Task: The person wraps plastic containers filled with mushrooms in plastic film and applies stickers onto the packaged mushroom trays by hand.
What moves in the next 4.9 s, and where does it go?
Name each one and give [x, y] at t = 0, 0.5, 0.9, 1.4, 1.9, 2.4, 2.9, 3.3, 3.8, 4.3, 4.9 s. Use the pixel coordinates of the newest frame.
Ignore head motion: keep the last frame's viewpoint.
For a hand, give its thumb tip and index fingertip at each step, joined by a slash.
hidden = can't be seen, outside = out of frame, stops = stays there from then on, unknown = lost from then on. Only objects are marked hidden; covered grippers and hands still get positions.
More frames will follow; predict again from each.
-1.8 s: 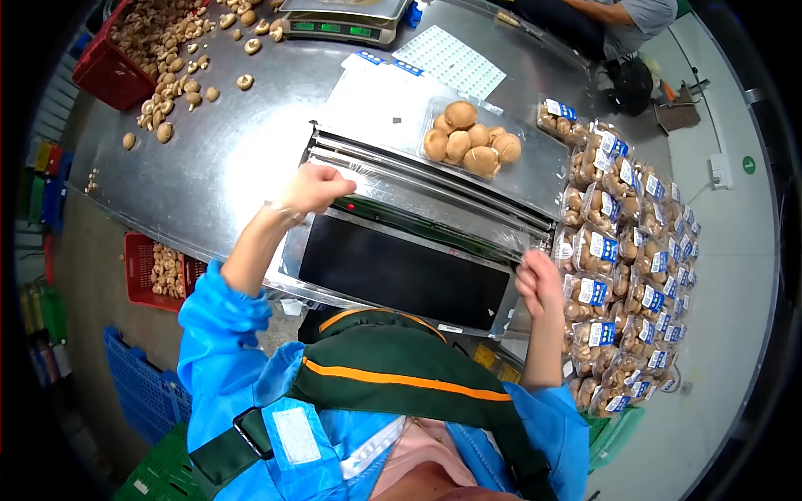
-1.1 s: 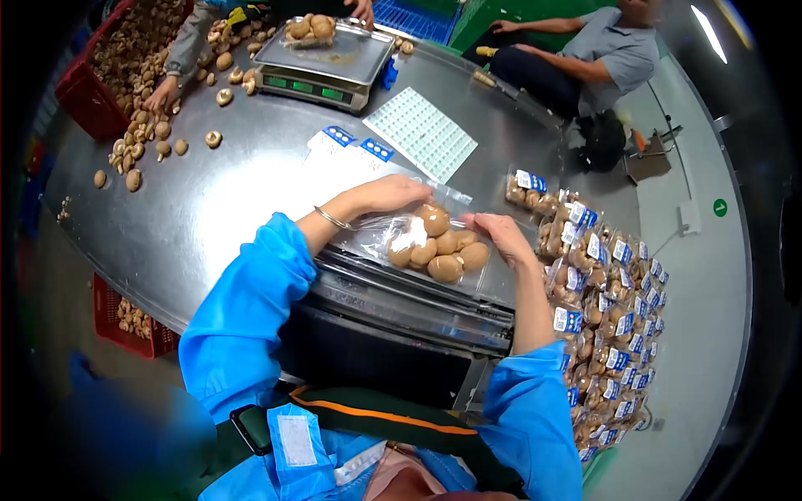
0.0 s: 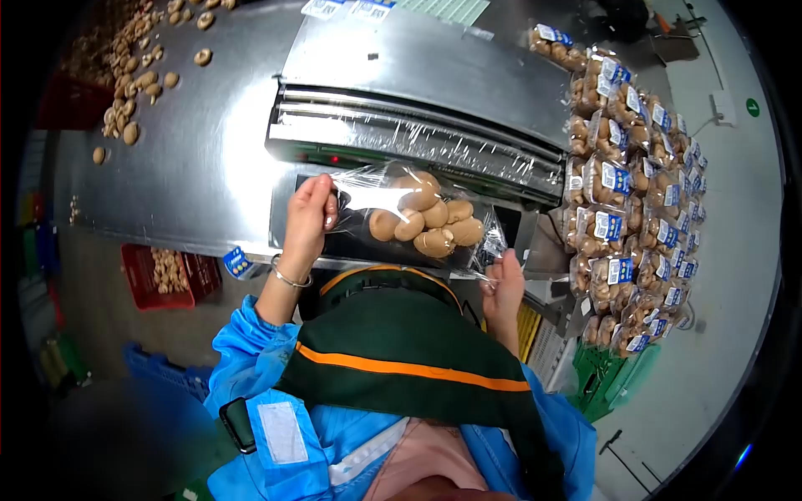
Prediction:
clear tray of mushrooms: [424, 218] [366, 280] [241, 238] [172, 172] [213, 130] [316, 183] [613, 198] [638, 157] hidden hidden [633, 151]
clear tray of mushrooms: outside outside outside outside outside outside outside outside [244, 41] [219, 5] [448, 65]
blue and white product label: [372, 8] [372, 8] [372, 8] [372, 9] [157, 127] [319, 160] [625, 205] [648, 156] hidden hidden [644, 151]
piece of clear plastic film: [417, 215] [374, 281] [270, 236] [194, 184] [216, 130] [320, 180] [596, 195] [636, 158] hidden hidden hidden
left hand: [321, 180]/[333, 192] [354, 275]/[372, 265] [248, 212]/[285, 215] [155, 204]/[205, 159] [173, 142]/[217, 108] [274, 161]/[336, 144] [587, 185]/[576, 171] [408, 73]/[395, 45] [212, 69]/[214, 73] [181, 35]/[179, 37] [372, 90]/[356, 72]
right hand: [513, 256]/[500, 265] [419, 280]/[412, 274] [342, 242]/[322, 203] outside/[392, 1] [227, 2]/outside [340, 190]/[366, 122] [619, 211]/[596, 180] [642, 175]/[630, 170] [614, 193]/[610, 190] [526, 97]/[532, 84] [502, 126]/[536, 90]

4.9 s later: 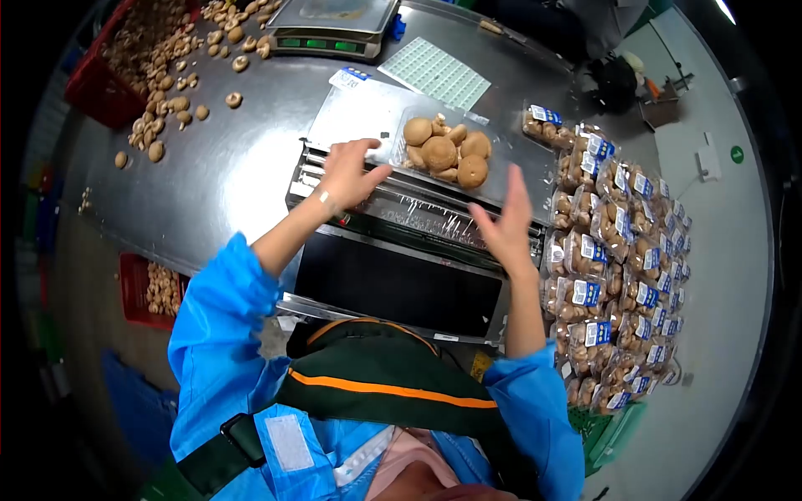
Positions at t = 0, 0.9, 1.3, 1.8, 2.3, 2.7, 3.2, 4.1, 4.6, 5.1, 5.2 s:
clear tray of mushrooms: [446, 152] [446, 152] [447, 152] [423, 289] [391, 314] [378, 344] [285, 278] [257, 203] [353, 235] [589, 324] [615, 303]
blue and white product label: [348, 79] [348, 79] [348, 79] [348, 79] [348, 79] [348, 79] [348, 79] [226, 225] [350, 229] [596, 334] [623, 304]
piece of clear plastic film: hidden [446, 124] [439, 151] [411, 285] [387, 311] [376, 339] [274, 272] [241, 205] [348, 238] [590, 324] [616, 303]
left hand: [382, 170]/[370, 151] [389, 34]/[409, 46] [420, 101]/[432, 112] [339, 245]/[355, 256] [302, 258]/[313, 273] [364, 322]/[369, 322] [215, 275]/[259, 272] [206, 207]/[237, 191] [301, 224]/[362, 227] [519, 356]/[525, 344] [538, 360]/[543, 352]
right hand: [484, 206]/[514, 175] [568, 98]/[557, 93] [490, 125]/[476, 134] [480, 266]/[466, 257] [489, 321]/[480, 337] [396, 331]/[390, 325] [320, 153]/[319, 149] [230, 208]/[239, 186] [353, 381]/[340, 357] [604, 350]/[597, 326] [626, 327]/[617, 310]

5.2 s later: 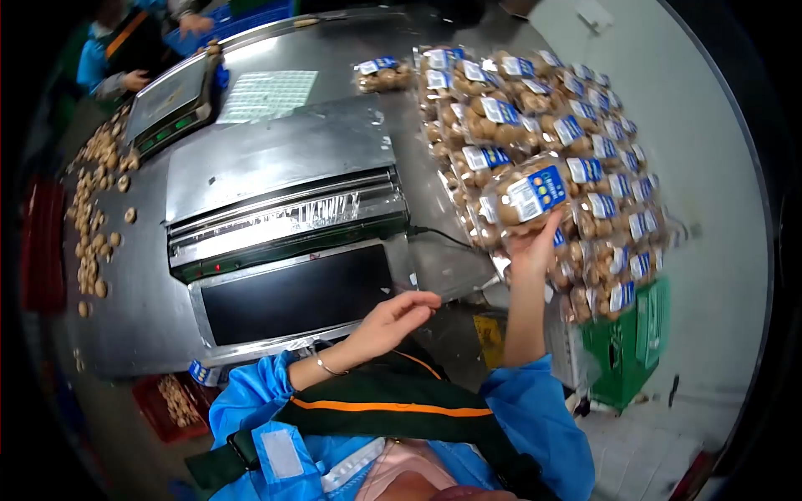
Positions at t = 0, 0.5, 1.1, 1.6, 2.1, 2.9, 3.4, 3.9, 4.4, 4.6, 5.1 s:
clear tray of mushrooms: [529, 197] [517, 173] stops
blue and white product label: [536, 193] [517, 161] stops
sheet of small green stickers: [267, 96] [267, 96] [267, 96] [276, 97] [277, 94] [268, 166] [486, 294] [515, 313] [517, 295] [534, 295] [590, 331]
piece of clear plastic film: [529, 197] [516, 173] hidden hidden hidden hidden hidden hidden hidden hidden hidden
left hand: [423, 312]/[434, 298] [367, 326]/[369, 301] [95, 295]/[130, 249] [240, 121]/[264, 91] [252, 96]/[260, 89] [170, 281]/[176, 264] [486, 343]/[509, 337] [524, 295]/[519, 259] [558, 265]/[568, 251] [583, 287]/[594, 274] [629, 315]/[629, 310]
right hand: [557, 217]/[538, 203] [545, 190]/[537, 188] [389, 288]/[377, 284] [351, 307]/[351, 295] [355, 312]/[354, 302] [366, 260]/[345, 246] [537, 329]/[531, 308] [539, 354]/[541, 340] [574, 322]/[586, 307] [584, 303]/[597, 289] [630, 325]/[638, 313]

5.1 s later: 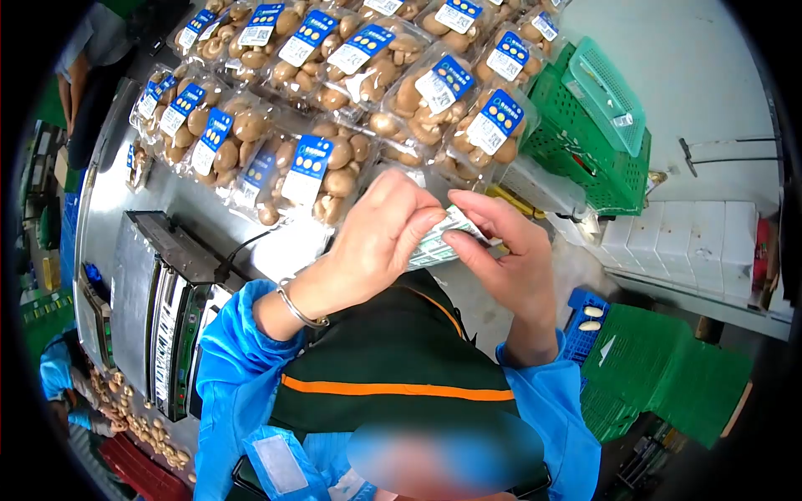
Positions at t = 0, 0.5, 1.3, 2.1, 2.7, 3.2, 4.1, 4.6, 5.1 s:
sheet of small green stickers: [439, 240] [515, 142] [437, 103] [326, 69] [361, 97] [392, 68] outside outside [391, 13]
small green sticker: hidden [498, 160] [505, 80] hidden hidden hidden [503, 86] stops
left hand: [436, 221]/[431, 210] [492, 156]/[484, 158] [400, 162]/[411, 150] [337, 142]/[334, 110] [396, 103]/[386, 90] [422, 86]/[410, 83] [397, 12]/[410, 10] [383, 15]/[389, 9] [419, 19]/outside
right hand: [451, 238]/[456, 202] [511, 164]/[512, 144] [505, 81]/[531, 80] [451, 30]/[444, 29] [427, 122]/[429, 106] [461, 81]/[460, 70] [500, 4]/[513, 5] outside [453, 37]/[454, 40]

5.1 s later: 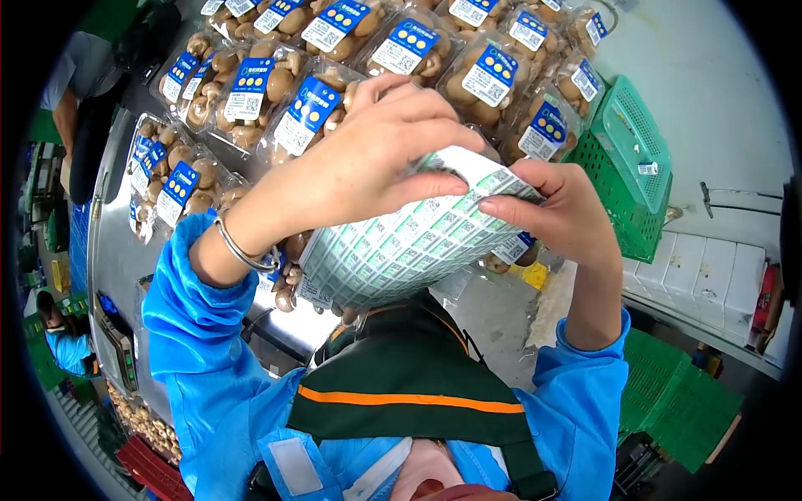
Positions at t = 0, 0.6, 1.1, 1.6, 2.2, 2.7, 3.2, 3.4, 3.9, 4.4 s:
sheet of small green stickers: [414, 235] [453, 258] [464, 254] [435, 230] [493, 148] [438, 117] [374, 105] [367, 108] [354, 123] [383, 191]
left hand: [449, 185]/[469, 144] [490, 200]/[488, 176] [497, 202]/[486, 182] [490, 171]/[485, 170] [455, 112]/[461, 113] [410, 97]/[433, 90] [382, 83]/[393, 71] [378, 87]/[392, 70] [383, 73]/[388, 61] [452, 161]/[455, 137]
right hand: [492, 206]/[491, 192] [518, 220]/[519, 202] [533, 221]/[533, 193] [542, 193]/[539, 177] [594, 58]/[608, 55] [534, 7]/[547, 8] outside outside [485, 26]/[476, 22] [494, 177]/[495, 162]

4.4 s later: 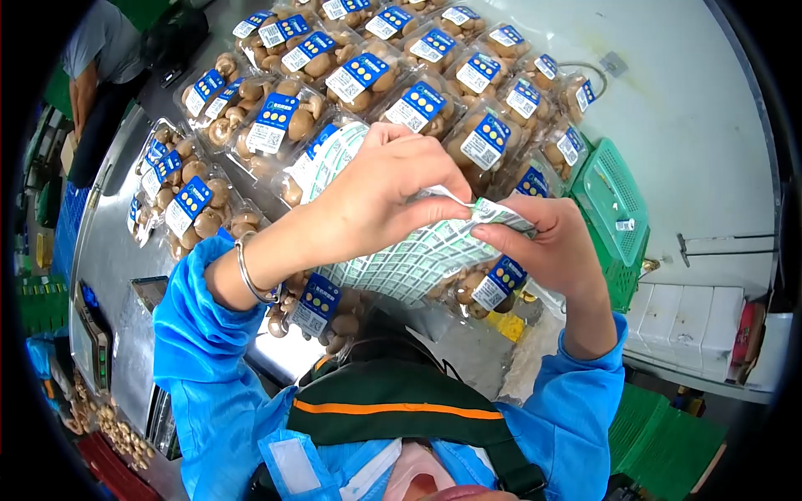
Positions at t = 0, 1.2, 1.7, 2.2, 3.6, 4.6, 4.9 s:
sheet of small green stickers: [401, 238] [217, 340] [227, 297] [223, 281] [233, 283] [220, 332] [203, 341]
left hand: [457, 221]/[460, 203] [246, 295]/[242, 289] [242, 268]/[250, 255] [251, 264]/[257, 244] [258, 261]/[262, 245] [243, 263]/[245, 263] [220, 279]/[224, 273]
right hand: [484, 234]/[485, 222] [405, 150]/[428, 143] [435, 77]/[441, 86] [432, 87]/[451, 83] [432, 77]/[448, 81] [324, 155]/[326, 152] [350, 122]/[361, 114]

